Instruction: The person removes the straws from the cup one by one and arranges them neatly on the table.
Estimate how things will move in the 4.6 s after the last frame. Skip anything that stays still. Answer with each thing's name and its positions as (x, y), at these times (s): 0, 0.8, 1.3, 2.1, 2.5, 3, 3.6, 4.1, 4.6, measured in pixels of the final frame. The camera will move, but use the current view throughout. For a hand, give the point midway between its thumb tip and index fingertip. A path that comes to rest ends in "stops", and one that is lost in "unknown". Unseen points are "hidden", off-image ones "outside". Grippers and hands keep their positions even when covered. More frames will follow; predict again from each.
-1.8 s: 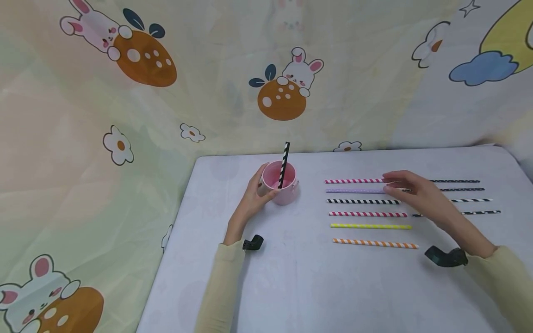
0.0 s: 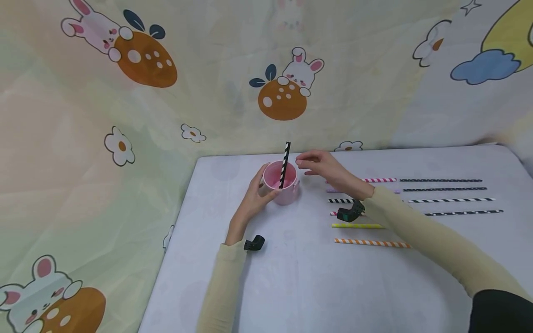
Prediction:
solid black straw: (286, 165) (286, 164) (287, 165) (295, 155) (306, 147) (349, 150) (436, 198) (465, 213) (467, 226)
right hand: (299, 161) (288, 161) (288, 161) (299, 146) (313, 132) (349, 135) (417, 190) (443, 220) (452, 232)

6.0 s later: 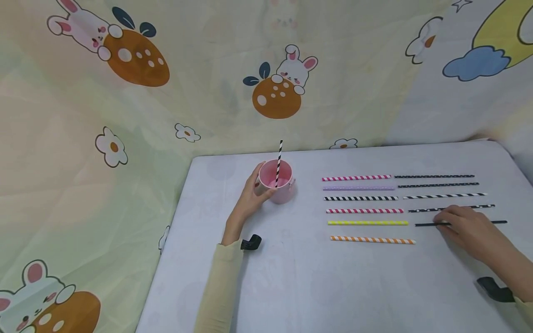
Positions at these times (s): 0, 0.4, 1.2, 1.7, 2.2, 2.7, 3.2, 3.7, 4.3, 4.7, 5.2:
right hand: (442, 229) (441, 228) (403, 211) (385, 182) (350, 164) (297, 152) (282, 157) stops

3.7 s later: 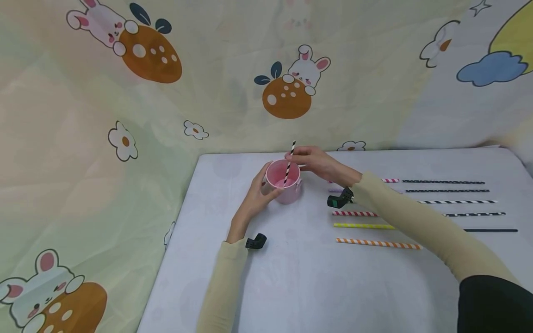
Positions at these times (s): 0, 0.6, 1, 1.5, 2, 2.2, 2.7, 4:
black and white striped straw: (289, 163) (289, 163) (289, 162) (288, 161) (297, 152) (304, 146) (343, 149) (483, 234)
right hand: (289, 159) (292, 159) (290, 159) (291, 157) (301, 141) (310, 132) (349, 137) (455, 236)

